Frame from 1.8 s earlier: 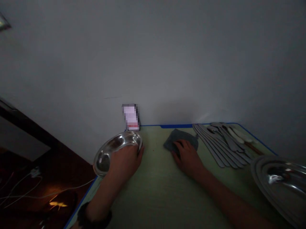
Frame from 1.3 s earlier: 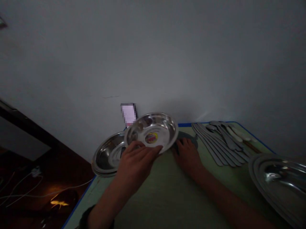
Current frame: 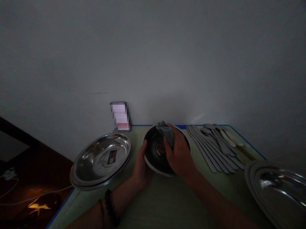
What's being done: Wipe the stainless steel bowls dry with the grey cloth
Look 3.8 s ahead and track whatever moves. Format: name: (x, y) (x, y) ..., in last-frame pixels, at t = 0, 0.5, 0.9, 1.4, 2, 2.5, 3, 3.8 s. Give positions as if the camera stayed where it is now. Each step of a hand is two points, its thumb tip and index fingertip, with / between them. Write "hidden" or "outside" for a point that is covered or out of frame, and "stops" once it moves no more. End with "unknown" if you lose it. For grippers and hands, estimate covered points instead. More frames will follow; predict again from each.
small round stainless steel bowl: (165, 150) (164, 148) (166, 154) (166, 150) (166, 145) (161, 142) (164, 143) (164, 138)
grey cloth: (166, 134) (166, 157) (168, 147) (166, 151) (165, 142) (161, 138) (165, 137) (165, 134)
left hand: (148, 140)/(159, 140) (147, 142)/(154, 141) (149, 145)/(156, 141) (151, 143)/(152, 137) (151, 139)/(155, 136) (150, 141)/(151, 139) (152, 139)/(158, 137) (158, 142)/(158, 137)
right hand: (164, 138)/(163, 127) (163, 165)/(157, 169) (160, 155)/(155, 144) (167, 159)/(163, 144) (153, 151)/(153, 137) (151, 148)/(150, 134) (157, 148)/(157, 133) (159, 144)/(158, 128)

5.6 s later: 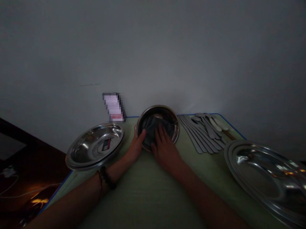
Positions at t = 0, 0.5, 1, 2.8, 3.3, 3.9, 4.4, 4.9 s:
small round stainless steel bowl: hidden (163, 132) (158, 132) (159, 126) stops
grey cloth: (157, 130) (161, 128) (161, 143) (170, 136) (163, 136) (161, 137) (163, 136) (166, 135)
right hand: (152, 145)/(155, 130) (148, 137)/(150, 125) (153, 156)/(154, 144) (164, 146)/(162, 137) (159, 147)/(155, 139) (156, 149)/(153, 140) (161, 147)/(160, 138) (161, 147)/(162, 137)

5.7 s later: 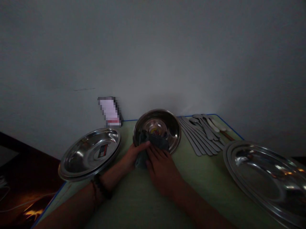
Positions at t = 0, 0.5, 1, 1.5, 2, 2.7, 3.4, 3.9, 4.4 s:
grey cloth: (151, 146) (153, 144) (164, 138) (165, 139) (161, 141) (162, 142) (152, 145) (156, 145) (160, 141)
left hand: (152, 144)/(152, 138) (149, 142)/(148, 139) (149, 139)/(147, 129) (146, 135)/(147, 132) (147, 138)/(147, 135) (148, 137)/(144, 128) (152, 143)/(150, 135) (148, 139)/(148, 135) (144, 132)/(144, 126)
right hand: (146, 161)/(145, 147) (148, 158)/(147, 145) (158, 150)/(158, 139) (159, 149)/(160, 139) (158, 152)/(158, 141) (157, 151)/(157, 140) (150, 157)/(147, 146) (154, 155)/(153, 143) (158, 150)/(155, 141)

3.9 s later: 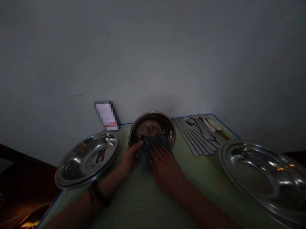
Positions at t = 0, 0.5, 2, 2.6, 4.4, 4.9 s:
small round stainless steel bowl: (152, 135) (153, 132) (151, 134) (153, 137) (149, 127) (146, 130)
grey cloth: (154, 148) (158, 143) (160, 141) (167, 137) (159, 112) (161, 115)
left hand: (145, 142)/(146, 138) (141, 135)/(141, 129) (144, 142)/(143, 135) (142, 141)/(141, 132) (137, 112)/(142, 112) (137, 110)/(141, 106)
right hand: (153, 157)/(151, 145) (157, 153)/(153, 143) (157, 152)/(155, 142) (165, 146)/(163, 135) (157, 115)/(161, 104) (159, 116)/(164, 107)

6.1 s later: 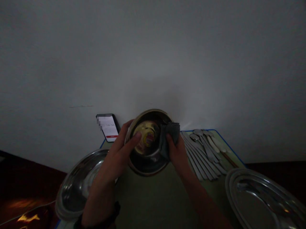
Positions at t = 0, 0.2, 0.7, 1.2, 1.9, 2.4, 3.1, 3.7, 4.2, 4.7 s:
small round stainless steel bowl: (150, 142) (153, 128) (153, 159) (158, 163) (156, 145) (156, 154) (155, 143) (155, 140) (153, 142) (154, 161)
grey cloth: (169, 137) (162, 143) (172, 143) (171, 138) (179, 133) (175, 134) (179, 132) (174, 134) (174, 135) (171, 137)
left hand: (140, 133)/(137, 121) (144, 129)/(132, 110) (150, 150)/(153, 133) (158, 152)/(163, 137) (147, 142)/(145, 133) (144, 147)/(149, 139) (150, 141)/(146, 122) (144, 138)/(146, 131) (139, 134)/(137, 122) (145, 144)/(152, 141)
right hand: (168, 134)/(167, 132) (159, 138)/(155, 134) (166, 139)/(171, 134) (168, 137)/(173, 137) (178, 133)/(181, 134) (171, 134)/(176, 130) (177, 131)/(181, 133) (169, 132)/(171, 134) (171, 135)/(174, 134) (167, 138)/(174, 140)

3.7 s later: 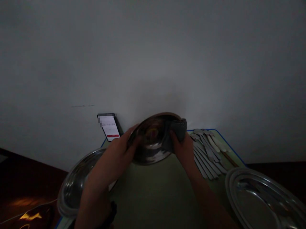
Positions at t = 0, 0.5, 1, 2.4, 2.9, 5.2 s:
small round stainless steel bowl: (155, 139) (154, 141) (154, 160) (158, 133) (153, 140) (169, 143)
grey cloth: (175, 133) (174, 134) (171, 136) (182, 130) (172, 140) (157, 136)
left hand: (144, 137)/(146, 130) (140, 133)/(138, 122) (146, 143)/(152, 140) (147, 136)/(143, 122) (137, 126)/(143, 123) (148, 126)/(163, 130)
right hand: (170, 131)/(171, 133) (171, 134)/(174, 133) (167, 137)/(174, 139) (180, 129)/(184, 127) (179, 132)/(175, 133) (151, 147)/(149, 136)

